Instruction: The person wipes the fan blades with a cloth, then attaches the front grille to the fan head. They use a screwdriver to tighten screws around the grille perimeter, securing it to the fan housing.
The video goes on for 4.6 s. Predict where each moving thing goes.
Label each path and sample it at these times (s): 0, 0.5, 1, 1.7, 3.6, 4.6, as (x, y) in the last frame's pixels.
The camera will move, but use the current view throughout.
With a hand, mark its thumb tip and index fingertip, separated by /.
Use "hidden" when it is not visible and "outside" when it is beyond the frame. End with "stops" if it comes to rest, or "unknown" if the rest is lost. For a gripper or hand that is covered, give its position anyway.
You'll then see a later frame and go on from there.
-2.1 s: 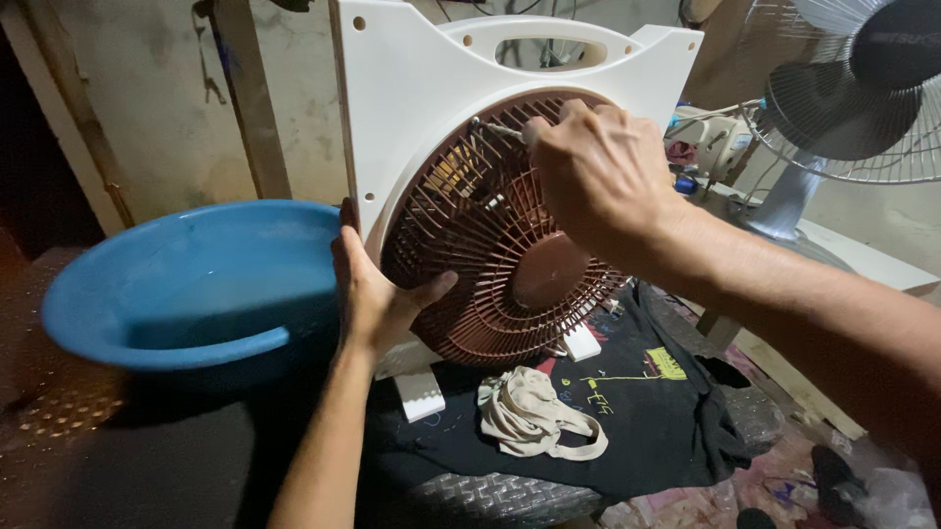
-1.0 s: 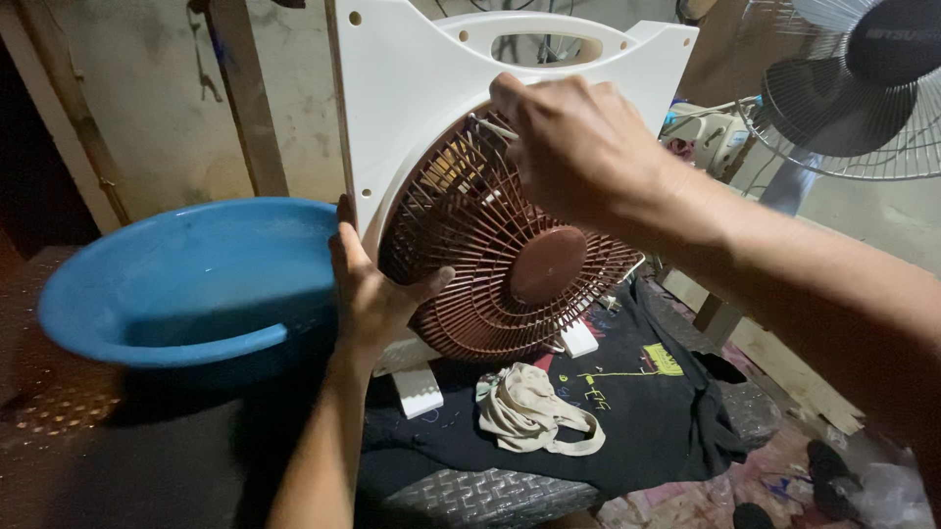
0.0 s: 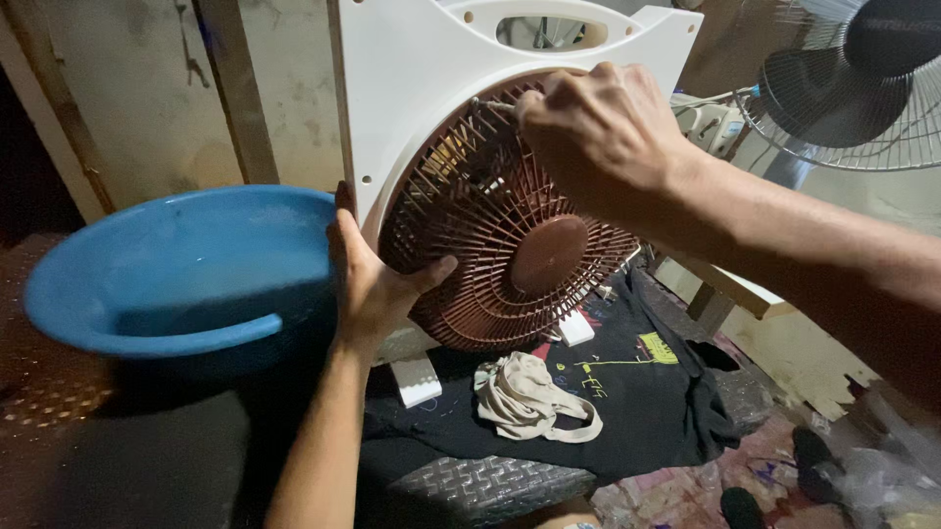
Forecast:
screwdriver with orange and black handle: (516, 112) (529, 134) (490, 114) (504, 114) (525, 130) (519, 130)
left hand: (459, 261)/(357, 196) (457, 261)/(358, 204) (459, 269)/(376, 185) (449, 270)/(425, 204) (547, 43)/(474, 20) (537, 100)/(485, 23)
right hand: (545, 100)/(501, 90) (562, 140)/(529, 135) (534, 147)/(537, 138) (563, 112)/(552, 109) (544, 184)/(539, 121) (550, 162)/(549, 173)

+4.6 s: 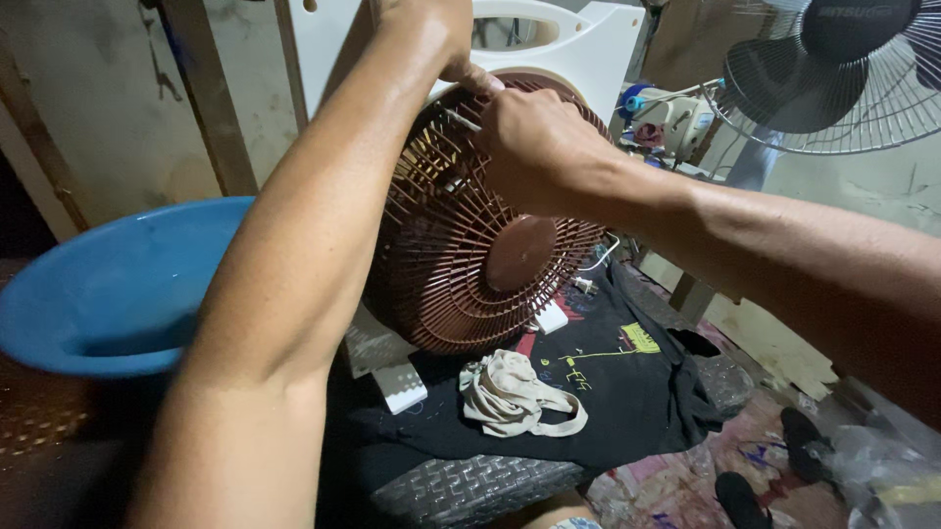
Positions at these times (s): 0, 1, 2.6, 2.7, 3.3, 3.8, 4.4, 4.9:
white box fan with brown grille: (465, 198) (474, 217) (528, 198) (516, 201) (525, 193) (526, 201) (515, 199) (507, 200)
screwdriver with orange and black handle: (479, 131) (634, 149) (615, 319) (613, 318) (637, 310) (680, 259) (630, 102) (624, 96)
left hand: (499, 101)/(445, 31) (502, 56)/(440, 36) (579, 186)/(593, 62) (559, 199)/(598, 53) (575, 176)/(562, 60) (569, 179)/(528, 67) (587, 172)/(541, 58) (587, 171)/(533, 67)
right hand: (511, 159)/(511, 170) (604, 173)/(608, 167) (609, 330)/(614, 326) (613, 330)/(612, 325) (631, 315)/(631, 314) (656, 255)/(653, 254) (614, 123)/(607, 110) (599, 113)/(597, 107)

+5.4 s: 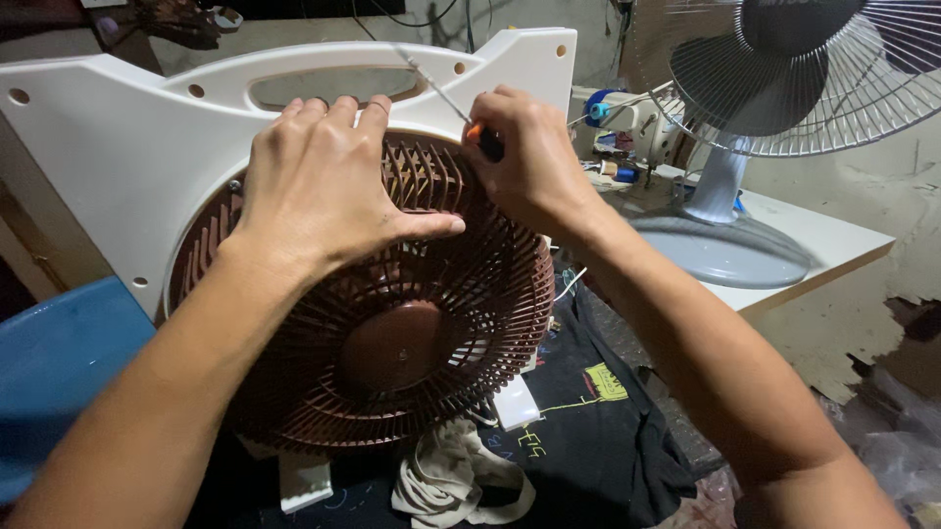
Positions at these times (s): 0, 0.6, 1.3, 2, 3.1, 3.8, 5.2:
screwdriver with orange and black handle: (475, 132) (500, 121) (491, 128) (511, 128) (511, 178) (509, 180) (507, 188)
left hand: (452, 234)/(362, 109) (445, 227)/(351, 117) (447, 233)/(374, 89) (450, 230)/(370, 87) (442, 224)/(360, 77) stops
right hand: (471, 145)/(478, 135) (474, 148)/(472, 144) (487, 152)/(483, 146) (486, 152)/(486, 147) (529, 204)/(507, 180) (530, 203)/(511, 181) (529, 196)/(523, 185)

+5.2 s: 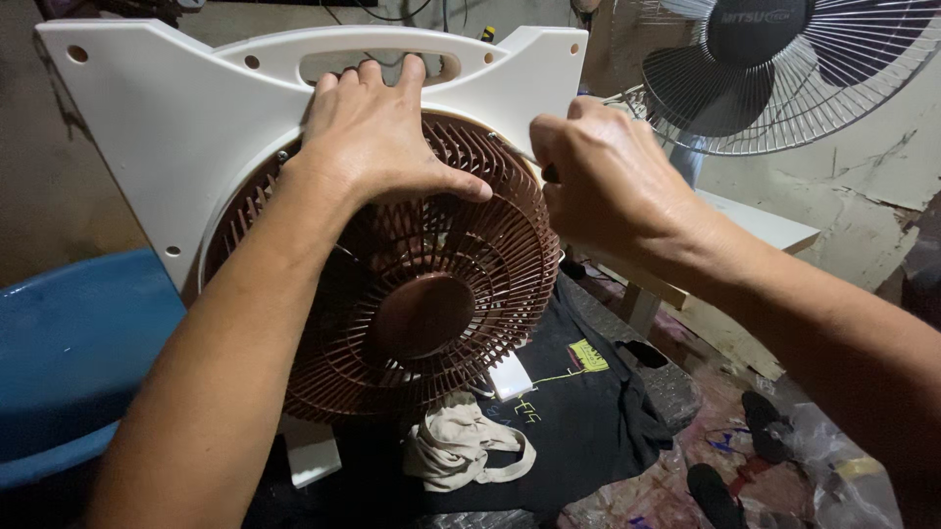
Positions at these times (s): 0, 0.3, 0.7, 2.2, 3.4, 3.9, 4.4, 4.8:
screwdriver with orange and black handle: (544, 170) (536, 157) (520, 157) (523, 172) (546, 175) (517, 159) (549, 174) (527, 148)
left hand: (478, 207)/(402, 64) (477, 205)/(403, 62) (475, 201)/(397, 49) stops
right hand: (563, 178)/(557, 168) (586, 166)/(574, 172) (560, 175)/(548, 161) (536, 181)/(513, 164) (549, 185)/(543, 160) (552, 172)/(545, 141) (550, 177)/(544, 164) (583, 147)/(548, 127)

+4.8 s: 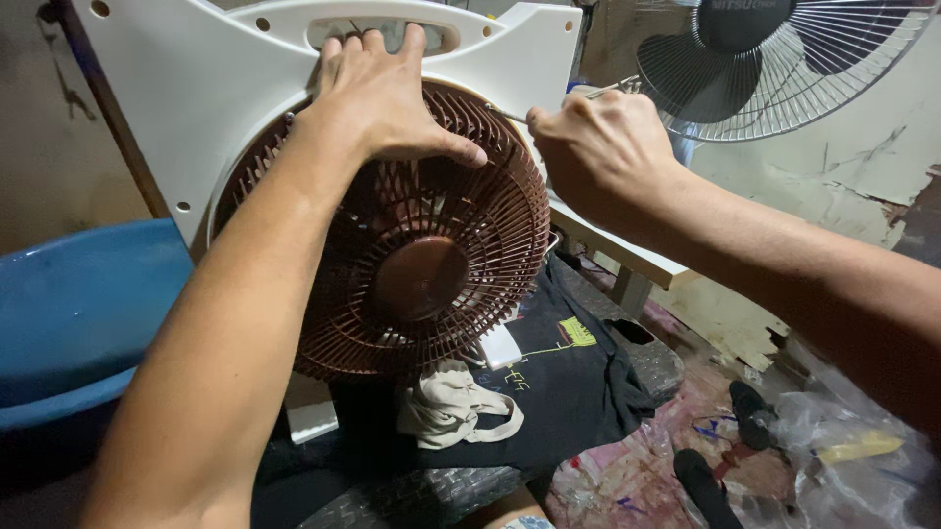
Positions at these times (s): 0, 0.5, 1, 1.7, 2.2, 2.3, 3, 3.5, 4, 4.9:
screwdriver with orange and black handle: (526, 121) (533, 128) (529, 115) (544, 129) (519, 132) (524, 134) (516, 126) (530, 130) (532, 119) (552, 102)
left hand: (472, 169)/(408, 24) (473, 173)/(419, 35) (469, 169)/(407, 23) (469, 170)/(406, 16) (469, 168)/(411, 22) (468, 169)/(414, 25) (470, 168)/(406, 13) (468, 164)/(403, 4) (468, 165)/(404, 11) (469, 167)/(395, 39)
right hand: (578, 119)/(546, 100) (539, 137)/(537, 148) (564, 124)/(541, 97) (551, 135)/(549, 117) (548, 149)/(548, 132) (540, 135)/(534, 133) (546, 148)/(551, 117) (524, 128)/(527, 121) (567, 115)/(530, 99) (561, 124)/(546, 84)

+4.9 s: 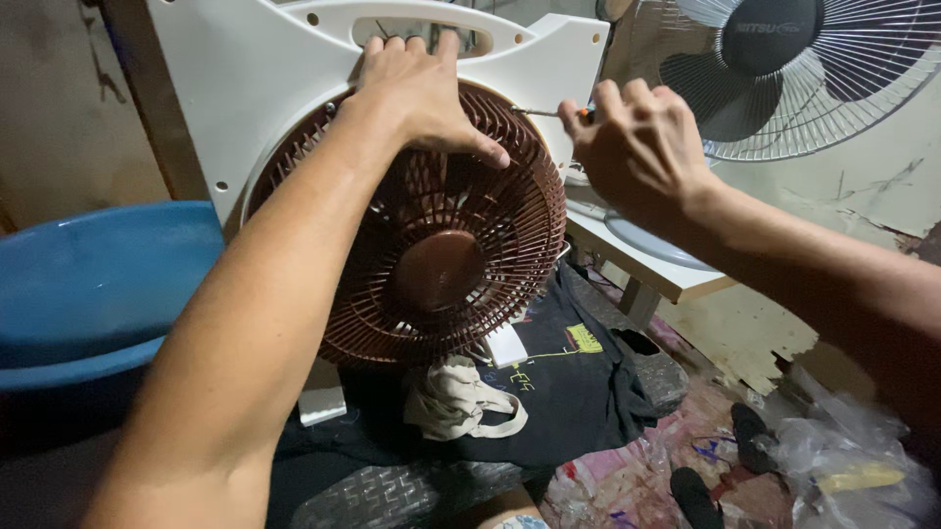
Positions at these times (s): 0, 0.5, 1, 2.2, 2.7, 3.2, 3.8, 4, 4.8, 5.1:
white box fan with brown grille: (403, 215) (406, 210) (407, 213) (405, 210) (405, 210) (407, 217) (408, 209) (391, 201) (380, 192) (374, 195)
screwdriver with orange and black handle: (582, 115) (554, 129) (559, 128) (536, 117) (539, 118) (575, 142) (522, 102) (503, 84) (470, 86) (527, 195)
left hand: (498, 169)/(438, 45) (500, 172)/(442, 64) (502, 173)/(449, 52) (490, 173)/(455, 48) (489, 174)/(456, 51) (494, 156)/(443, 54) (221, 107)/(171, 54) (219, 220)/(233, 207) (270, 247)/(253, 232) (256, 245)/(241, 238)
right hand: (590, 136)/(579, 98) (583, 149)/(580, 114) (578, 145)/(590, 122) (575, 135)/(584, 158) (575, 128)/(580, 139) (578, 132)/(573, 124) (507, 126)/(514, 107) (488, 105)/(498, 94) (464, 96)/(469, 84) (514, 189)/(523, 189)

